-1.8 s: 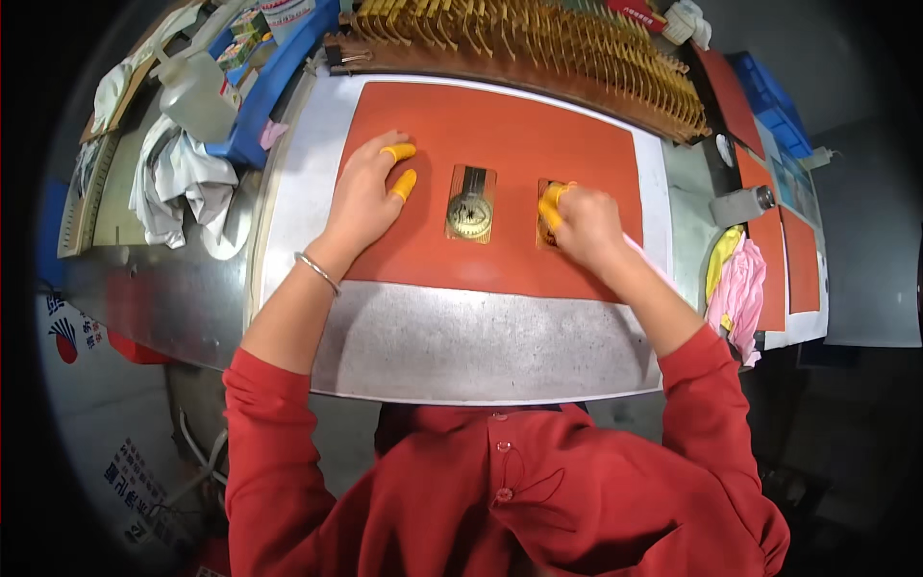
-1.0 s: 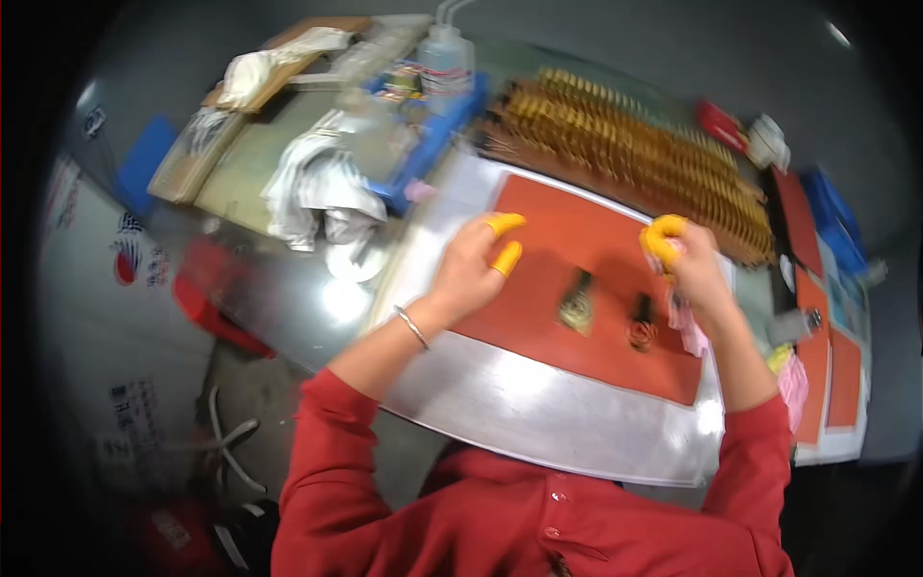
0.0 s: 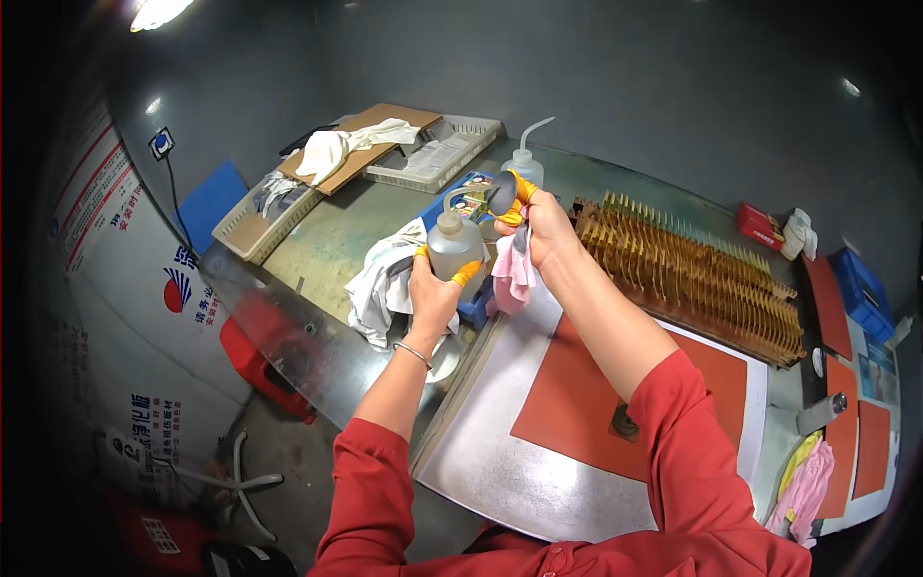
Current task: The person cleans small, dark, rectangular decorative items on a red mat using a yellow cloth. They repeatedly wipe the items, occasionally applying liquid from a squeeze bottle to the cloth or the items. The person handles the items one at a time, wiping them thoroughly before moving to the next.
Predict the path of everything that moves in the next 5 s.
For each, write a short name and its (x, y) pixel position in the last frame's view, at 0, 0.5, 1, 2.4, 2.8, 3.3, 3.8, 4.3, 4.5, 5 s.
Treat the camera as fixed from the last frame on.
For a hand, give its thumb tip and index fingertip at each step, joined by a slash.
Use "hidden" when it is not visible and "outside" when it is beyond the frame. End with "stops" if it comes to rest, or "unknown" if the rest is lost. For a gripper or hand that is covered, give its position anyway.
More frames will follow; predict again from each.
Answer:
pink wiping cloth: (512, 267) (694, 327) (744, 458) (741, 459) (745, 459) (748, 459) (751, 458) (747, 460) (750, 458) (758, 454)
left hand: (476, 265)/(441, 245) (470, 294)/(428, 263) (598, 360)/(597, 332) stops
right hand: (513, 179)/(505, 182) (710, 216)/(698, 226) (675, 417)/(681, 414) (672, 445)/(673, 441) (676, 435)/(680, 432) (684, 419)/(685, 416) (687, 440)/(689, 436) (680, 441)/(683, 436) (685, 405)/(690, 407) (683, 414)/(683, 410)

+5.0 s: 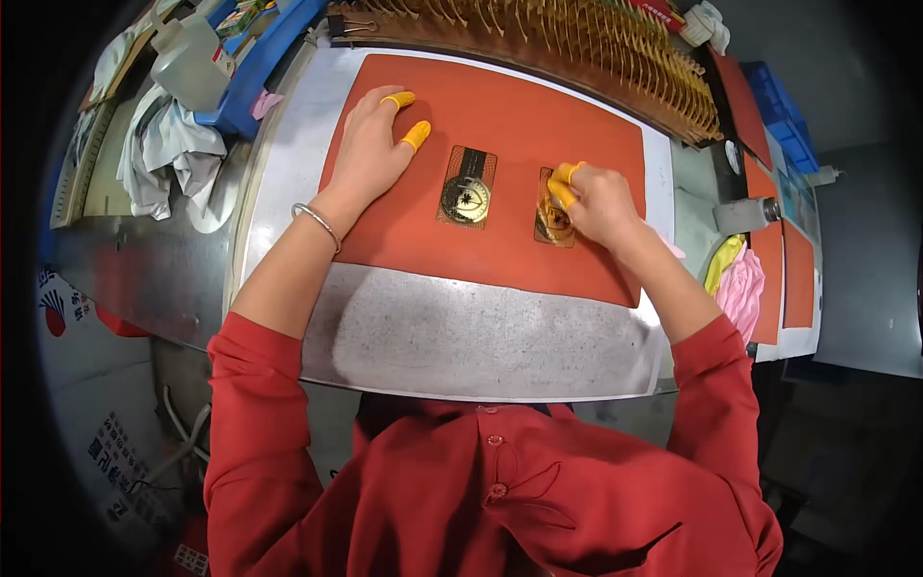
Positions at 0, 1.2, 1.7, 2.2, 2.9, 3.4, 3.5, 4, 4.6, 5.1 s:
pink wiping cloth: (672, 250) hidden hidden hidden (658, 229) (652, 235) (650, 235) (681, 220) (662, 232) (646, 241)
right hand: (556, 190)/(556, 185) (563, 165)/(568, 163) (560, 171)/(563, 168) (562, 178)/(566, 175) (566, 232)/(569, 227) (550, 228)/(560, 229) (552, 228)/(559, 227) (609, 244)/(614, 239) (538, 163)/(544, 158) (539, 234)/(544, 227)

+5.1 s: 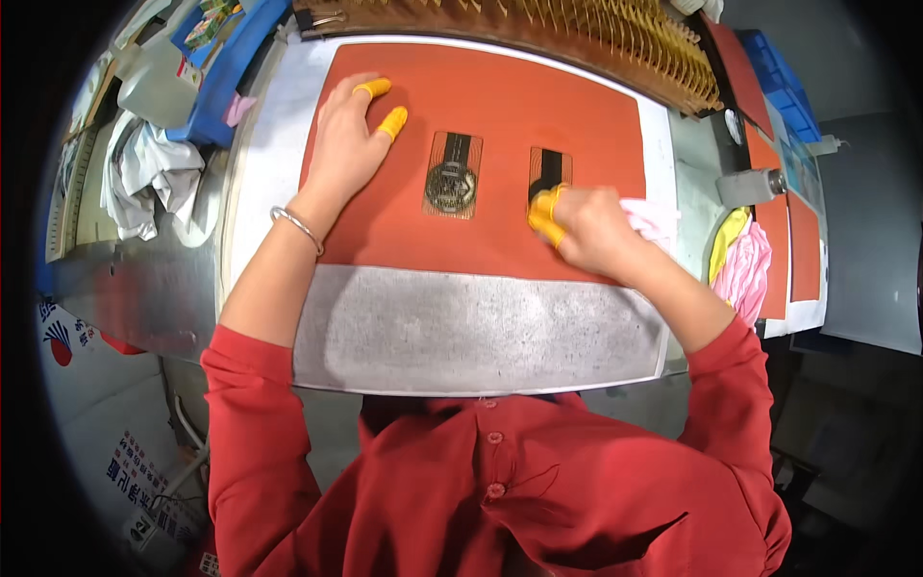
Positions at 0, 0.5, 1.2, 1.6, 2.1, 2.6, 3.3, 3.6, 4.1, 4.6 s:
pink wiping cloth: (649, 219) (653, 219) (658, 219) (659, 218) (659, 217) (655, 238) (602, 205) (577, 190) (580, 198) (584, 205)
right hand: (536, 216)/(541, 208) (537, 165)/(545, 164) (546, 187)/(558, 187) (544, 155)/(548, 147) (558, 209)/(561, 202) (563, 263)/(567, 257) (450, 140)/(461, 135) (465, 185)/(464, 176) (478, 160)/(493, 152) (472, 234)/(476, 222)

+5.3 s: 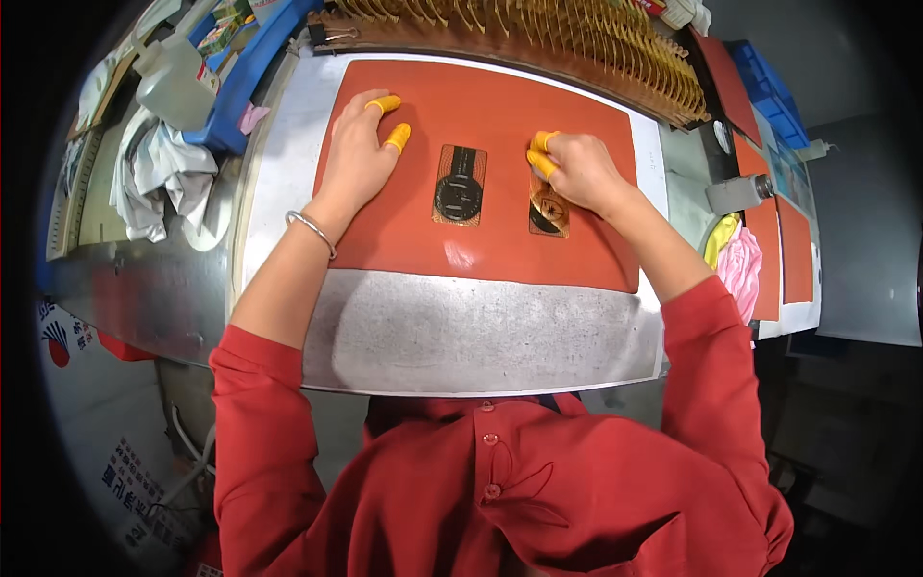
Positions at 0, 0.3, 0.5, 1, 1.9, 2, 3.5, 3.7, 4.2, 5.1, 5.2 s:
pink wiping cloth: (625, 226) (638, 230) (649, 233) (642, 235) (632, 280) (629, 283) (639, 281) (635, 284) (631, 286) (651, 259) (651, 257)
gold and black rectangular plate: (460, 185) (460, 185) (460, 185) (465, 180) outside outside hidden hidden hidden hidden hidden
gold and black rectangular plate: (549, 201) (549, 201) (549, 201) (549, 201) (549, 201) (549, 201) (514, 207) (534, 220) (664, 20) hidden hidden
left hand: (395, 126)/(391, 101) (394, 128)/(390, 104) (393, 129)/(390, 101) (455, 220)/(462, 120) (600, 28)/outside (629, 13)/outside (510, 250)/(516, 167) (524, 257)/(538, 173) (658, 35)/(656, 1) (265, 229)/(270, 236) (221, 349)/(224, 341)
right hand: (532, 160)/(539, 158) (549, 189)/(556, 185) (557, 245)/(564, 242) (553, 285)/(556, 279) (629, 241)/(625, 239) (627, 244)/(622, 242) (640, 238)/(635, 238) (634, 244)/(630, 243) (634, 246)/(626, 241) (656, 220)/(660, 216) (648, 223)/(651, 216)

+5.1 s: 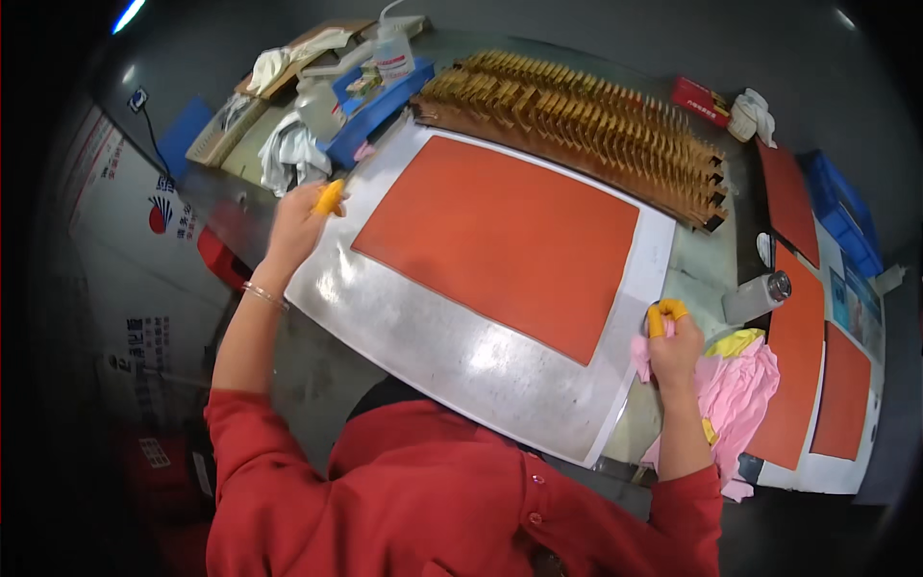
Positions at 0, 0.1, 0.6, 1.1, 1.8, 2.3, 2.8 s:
pink wiping cloth: (643, 353) (644, 352) (659, 338) stops
slotted rack of gold plates: (577, 133) (577, 133) (577, 133) (577, 133) (577, 133) (577, 133) (571, 152)
left hand: (334, 197)/(338, 205) (282, 254)/(288, 254) (425, 236)/(443, 216) (492, 335)/(535, 301) (495, 321)/(520, 297) (452, 206)/(483, 224) (479, 179)/(524, 184)
right hand: (653, 312)/(659, 309) (644, 313)/(649, 307) (655, 421)/(661, 415) (591, 475)/(601, 472) (818, 504)/(815, 496) (776, 219)/(759, 217) (724, 176)/(708, 203)

